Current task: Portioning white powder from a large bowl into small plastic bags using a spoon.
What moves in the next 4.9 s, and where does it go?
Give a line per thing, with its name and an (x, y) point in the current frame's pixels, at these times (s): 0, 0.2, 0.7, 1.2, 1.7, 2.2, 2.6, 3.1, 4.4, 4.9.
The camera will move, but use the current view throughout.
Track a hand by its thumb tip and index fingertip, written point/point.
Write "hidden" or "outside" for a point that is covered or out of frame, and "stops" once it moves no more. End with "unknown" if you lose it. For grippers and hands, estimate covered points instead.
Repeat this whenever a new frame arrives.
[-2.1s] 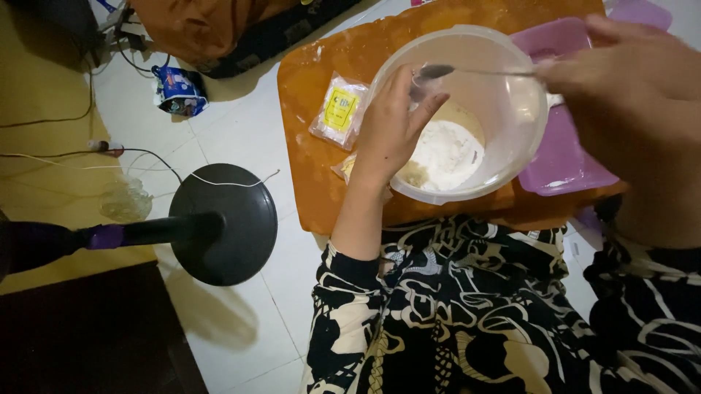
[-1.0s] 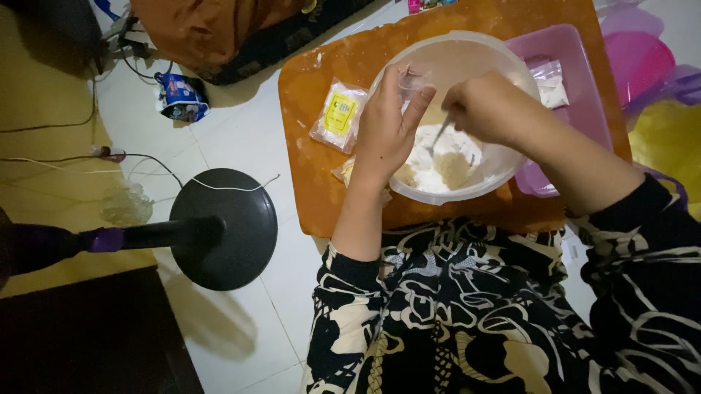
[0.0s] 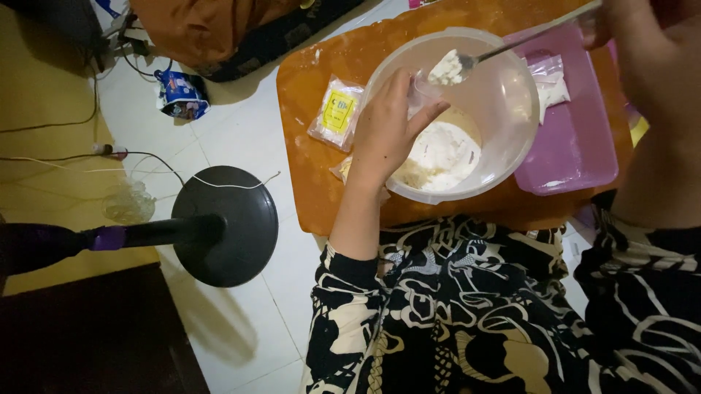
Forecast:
long metal spoon: (509, 46) (492, 55) (472, 77) (468, 91) (444, 133) (486, 47) (515, 32) (472, 80) (455, 124) (452, 95)
small clear plastic bag: (423, 95) (423, 95) (414, 92) (411, 88) (412, 85) (418, 86) (423, 92) (419, 92) (411, 88) (413, 87)
left hand: (447, 105)/(419, 81) (446, 105)/(422, 86) (439, 97)/(421, 81) (432, 90)/(416, 73) (433, 88)/(417, 73) (439, 93)/(418, 79) (447, 101)/(416, 85) (444, 97)/(418, 82) (433, 93)/(415, 78) (435, 92)/(415, 82)
right hand: outside/(602, 4) (596, 10)/(575, 15) (518, 64)/(529, 81) (491, 83)/(478, 65) (457, 117)/(451, 123) outside/(547, 0) outside/(609, 3) (515, 65)/(520, 74) (478, 114)/(460, 110) (479, 78)/(468, 71)

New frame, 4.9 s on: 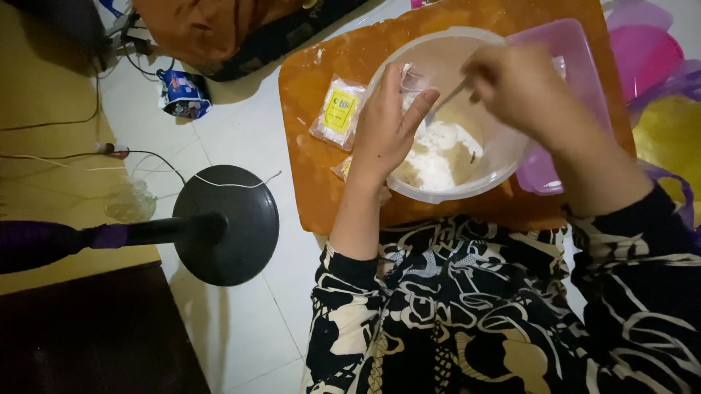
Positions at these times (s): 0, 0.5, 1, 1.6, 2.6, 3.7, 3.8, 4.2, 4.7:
long metal spoon: (450, 95) (506, 32) (480, 67) (500, 60) (457, 92) (476, 70) (463, 86) (467, 81) (522, 47)
small clear plastic bag: (412, 86) (418, 89) (422, 92) (385, 84) (404, 88) (424, 94) (422, 94) (419, 91) (405, 85)
left hand: (434, 92)/(413, 82) (444, 97)/(415, 73) (444, 99)/(420, 79) (408, 84)/(397, 66) (426, 91)/(408, 69) (449, 106)/(422, 81) (448, 105)/(421, 85) (441, 104)/(422, 75) (425, 91)/(409, 69)
right hand: (477, 79)/(466, 72) outside/(582, 6) (551, 39)/(528, 36) (557, 53)/(527, 42) (498, 61)/(485, 57) (544, 41)/(532, 29) (509, 74)/(496, 65) (512, 76)/(515, 86) (605, 50)/(608, 15)

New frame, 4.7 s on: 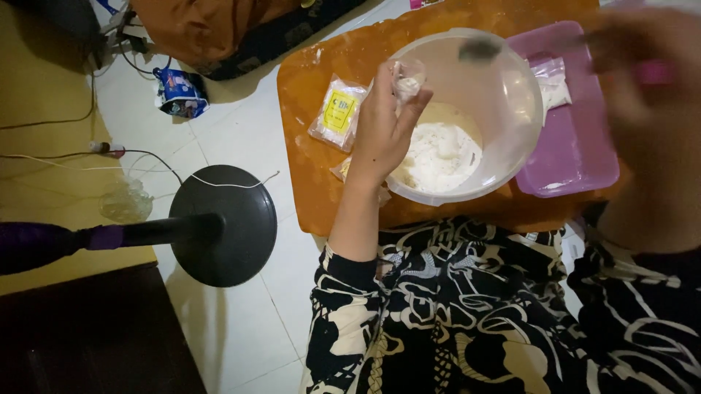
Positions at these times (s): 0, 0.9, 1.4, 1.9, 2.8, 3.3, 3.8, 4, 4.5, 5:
long metal spoon: (526, 47) (456, 104) (524, 30) (523, 32) (474, 82) (497, 88) (446, 149) (445, 144) (505, 44) (518, 40)
small clear plastic bag: (407, 84) (422, 90) (428, 92) (428, 94) (422, 95) (416, 88) (422, 88) (422, 88) (422, 90) (427, 92)
left hand: (427, 91)/(411, 68) (450, 107)/(423, 87) (452, 108)/(424, 83) (452, 109)/(423, 84) (447, 103)/(420, 80) (433, 94)/(415, 77) (443, 101)/(416, 78) (443, 102)/(416, 78) (446, 102)/(416, 75) (450, 106)/(420, 76)
right hand: (610, 52)/(614, 16) (483, 90)/(465, 79) outside/(594, 2) outside/(594, 1) (528, 73)/(522, 80) (546, 85)/(526, 55) (458, 144)/(444, 137) (454, 128)/(445, 125) outside outside/(610, 17)

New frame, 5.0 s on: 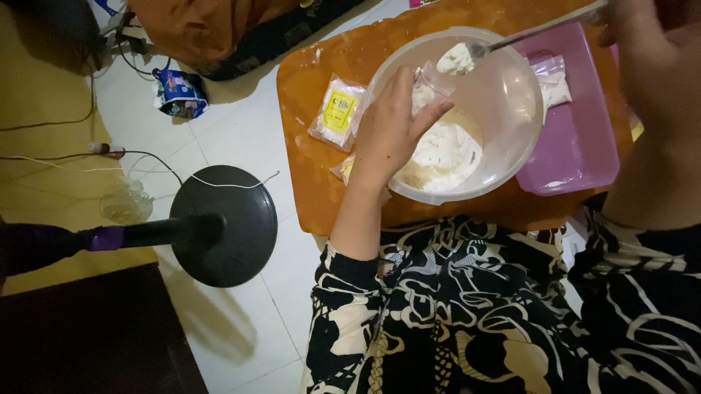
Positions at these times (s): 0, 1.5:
long metal spoon: (520, 36) (448, 128)
left hand: (452, 103)/(421, 74) (454, 108)/(422, 88)
right hand: outside/(613, 12) (476, 115)/(466, 120)

